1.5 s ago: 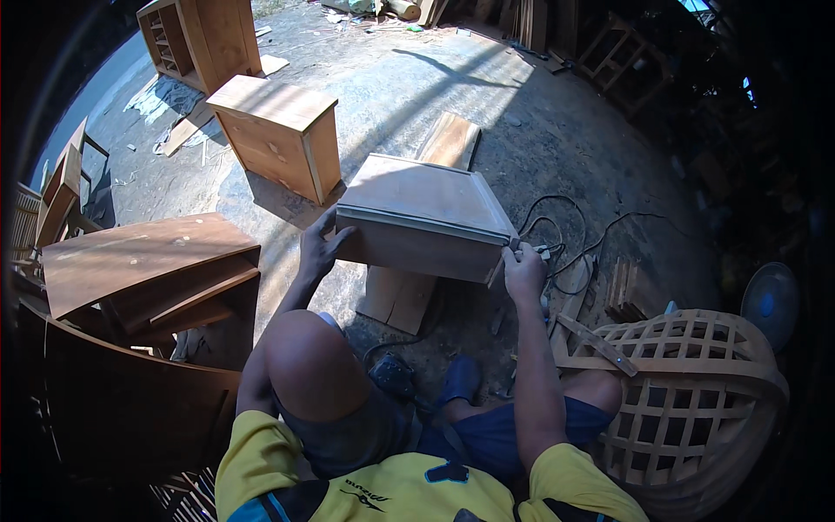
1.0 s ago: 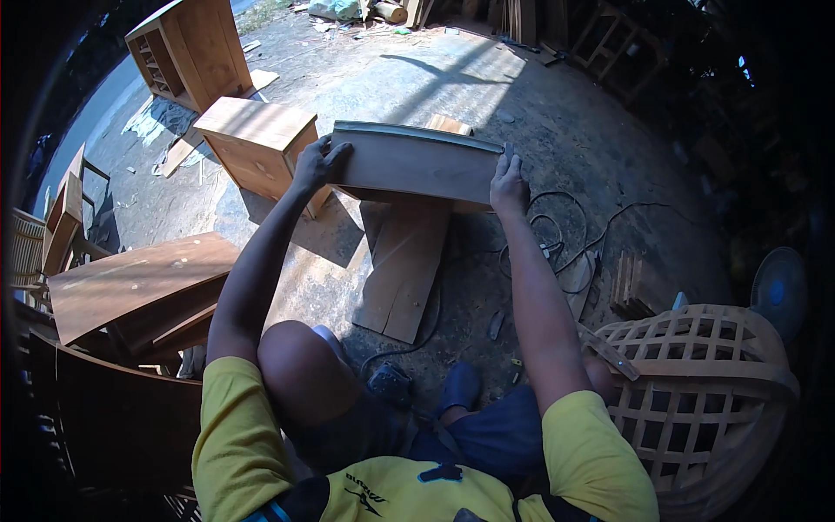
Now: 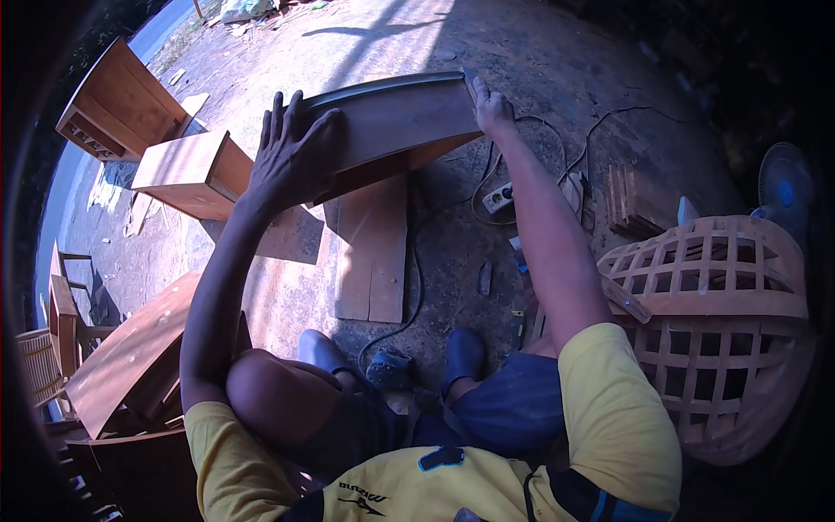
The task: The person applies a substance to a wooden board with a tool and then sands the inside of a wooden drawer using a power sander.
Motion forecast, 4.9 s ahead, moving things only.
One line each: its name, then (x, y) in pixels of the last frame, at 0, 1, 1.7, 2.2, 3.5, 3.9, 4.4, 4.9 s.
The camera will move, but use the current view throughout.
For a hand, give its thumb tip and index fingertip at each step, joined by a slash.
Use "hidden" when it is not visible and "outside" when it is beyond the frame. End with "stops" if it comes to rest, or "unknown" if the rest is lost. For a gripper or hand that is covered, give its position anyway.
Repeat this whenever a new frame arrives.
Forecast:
wooden drawer: (385, 133) (361, 120) (360, 198) (384, 221) (372, 227) stops
blue corded palm sander: (389, 371) (389, 371) (389, 371) (389, 371) (419, 285) (396, 273) (403, 286) (466, 248)
left hand: (325, 168)/(336, 109) (320, 116)/(303, 80) (303, 254)/(296, 240) (354, 296)/(340, 271) (331, 264)/(310, 234) stops
right hand: (475, 77)/(480, 104) (422, 189)/(423, 199) (442, 207)/(444, 199) (463, 203)/(468, 189) (423, 300)/(427, 255) (396, 288)/(390, 246) (406, 301)/(396, 259) (469, 254)/(473, 212)

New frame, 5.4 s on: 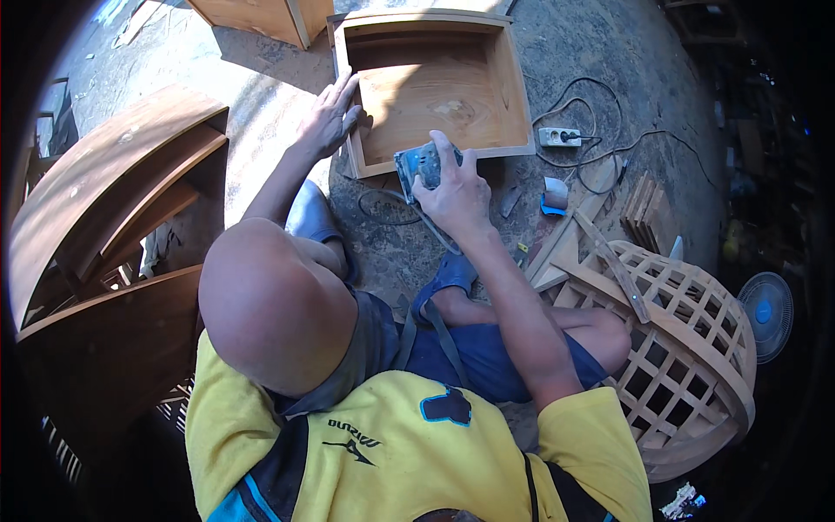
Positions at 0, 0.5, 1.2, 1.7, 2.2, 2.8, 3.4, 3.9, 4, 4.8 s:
wooden drawer: (432, 91) (438, 96) (439, 86) (435, 94) (422, 81) (429, 87) (425, 93) (415, 83) (426, 92) (426, 96)
blue corded palm sander: (424, 170) (535, 161) (536, 152) (422, 167) (367, 176) (381, 176) (488, 147) (398, 143) (452, 139) (393, 191)
left hand: (360, 109)/(355, 76) (366, 109)/(362, 74) (361, 106)/(358, 70) (349, 117)/(348, 83) (352, 96)/(357, 69) (356, 96)/(364, 71) (355, 102)/(352, 71) (351, 110)/(354, 98) (362, 110)/(361, 104) (354, 112)/(350, 71)
right hand: (419, 184)/(439, 133) (533, 165)/(560, 134) (531, 157)/(562, 127) (414, 184)/(424, 131) (375, 186)/(379, 133) (383, 194)/(381, 142) (486, 145)/(513, 104) (384, 136)/(393, 95) (440, 131)/(450, 95) (392, 225)/(382, 196)

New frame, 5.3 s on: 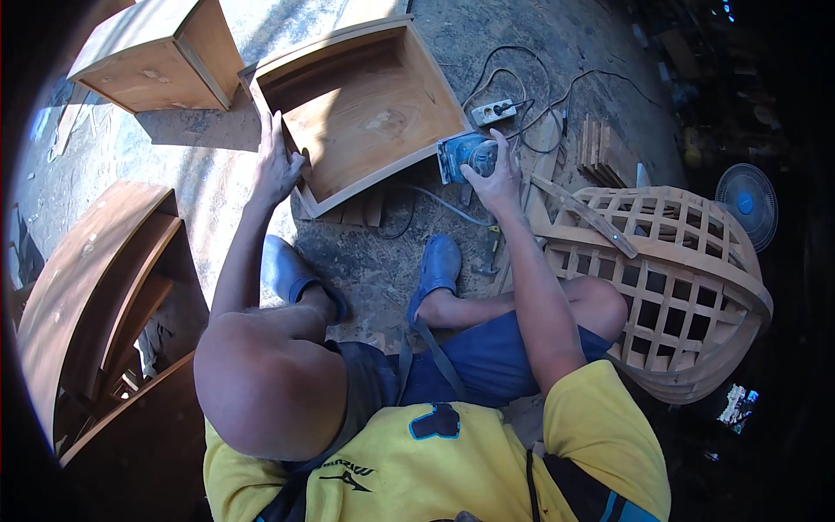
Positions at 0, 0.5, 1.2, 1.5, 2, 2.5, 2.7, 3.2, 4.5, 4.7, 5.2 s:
blue corded palm sander: (467, 157) (465, 89) (439, 52) (483, 113) (448, 63) (384, 33) (329, 46) (343, 43) (312, 52) (375, 32) (309, 54)
left hand: (297, 151)/(274, 111) (307, 158)/(292, 145) (301, 161)/(291, 141) (298, 160)/(285, 140) (301, 161)/(287, 140) (301, 163)/(286, 139) (303, 157)/(286, 132) (297, 163)/(279, 134) (302, 161)/(279, 130) (305, 162)/(286, 129) (304, 165)/(284, 139)
right hand: (465, 170)/(496, 130) (467, 91)/(484, 54) (439, 52)/(454, 16) (484, 121)/(501, 82) (448, 62)/(469, 28) (379, 27)/outside (328, 40)/(343, 6) (339, 37)/(358, 4) (305, 48)/(322, 13) (370, 28)/outside (313, 52)/(328, 14)

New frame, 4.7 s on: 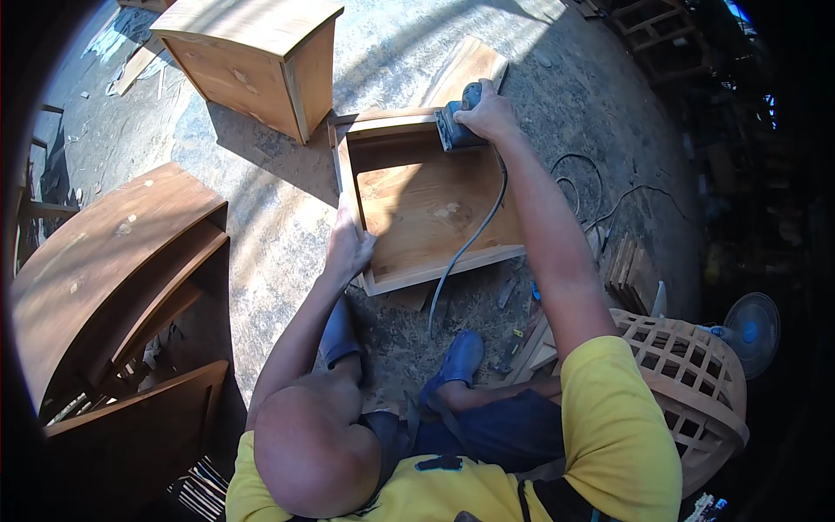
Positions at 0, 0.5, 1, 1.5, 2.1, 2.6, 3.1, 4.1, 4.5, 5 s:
wooden drawer: (424, 198) (430, 197) (434, 196) (442, 197) (441, 197) (446, 200) (439, 200) (436, 207) (446, 217) (447, 202)
blue corded palm sander: (461, 120) (396, 126) (503, 122) (524, 205) (500, 148) (500, 137) (527, 228) (464, 274) (482, 254) (505, 302)
left hand: (364, 233)/(353, 194) (362, 235)/(347, 201) (358, 239)/(348, 207) (363, 235)/(352, 205) (362, 234)/(348, 219) (366, 232)/(354, 213) (362, 231)/(350, 217) (365, 220)/(349, 216) (367, 216)/(360, 181) (349, 270)/(364, 234)
right hand: (458, 116)/(484, 82) (401, 125)/(423, 87) (500, 119)/(522, 87) (523, 209)/(544, 170) (502, 163)/(506, 121) (499, 149)/(508, 109) (528, 240)/(542, 199) (464, 284)/(495, 241) (478, 260)/(500, 213) (504, 302)/(532, 270)

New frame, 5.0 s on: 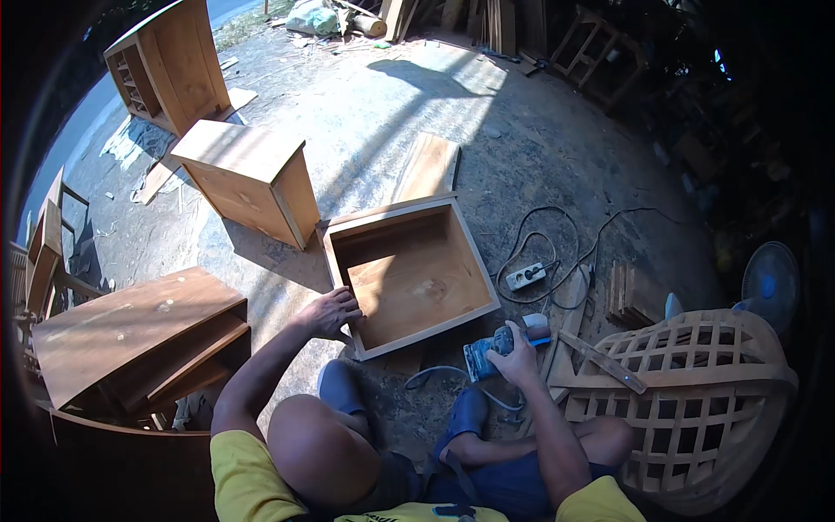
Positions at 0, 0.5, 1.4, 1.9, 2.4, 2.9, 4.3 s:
wooden drawer: (408, 274) (396, 287) (396, 296) (375, 295) (377, 300) (377, 292) (377, 292)
blue corded palm sander: (491, 354) (486, 349) (348, 309) (344, 318) (321, 281) (355, 324) hidden
left hand: (350, 346)/(358, 315) (389, 348)/(377, 324) (314, 294)/(313, 272) (309, 301)/(309, 273) (313, 305)/(312, 277) (303, 351)/(292, 326) (252, 479)/(226, 478)
right hand: (489, 353)/(510, 319) (491, 361)/(506, 320) (347, 316)/(350, 274) (346, 328)/(348, 286) (320, 289)/(331, 245) (361, 333)/(356, 290) (331, 298)/(325, 270)

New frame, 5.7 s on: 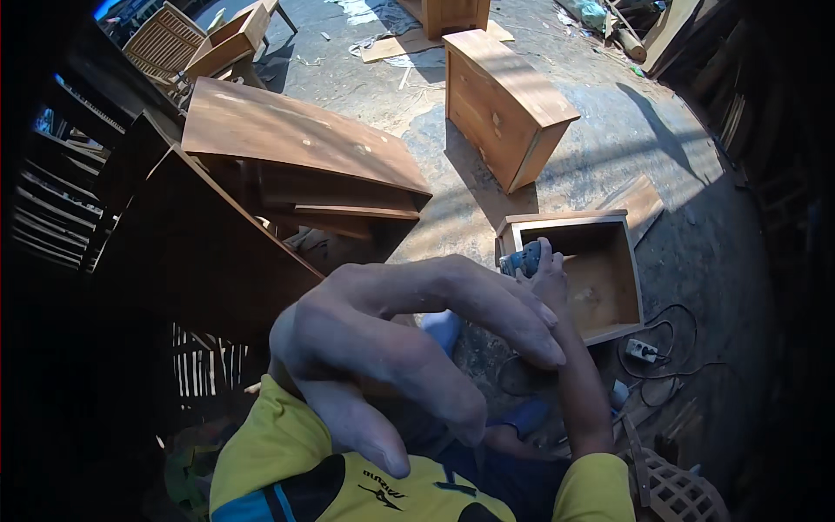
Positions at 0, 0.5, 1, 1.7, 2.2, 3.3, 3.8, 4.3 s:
blue corded palm sander: (522, 262) (519, 267) (558, 232) (584, 228) (571, 219) (529, 344) (553, 333) (543, 276)
left hand: (333, 447)/(430, 410) (485, 244)/(487, 218) (507, 237)/(515, 221) (499, 233)/(507, 219) (503, 232)/(510, 221) (489, 224)/(493, 214) (500, 227)/(496, 224) (510, 223)/(503, 228)
right hand: (525, 276)/(548, 244) (521, 279)/(545, 246) (556, 232)/(582, 209) (584, 229)/(605, 205) (571, 219)/(598, 197) (524, 364)/(550, 330) (553, 343)/(578, 313) (549, 271)/(565, 260)

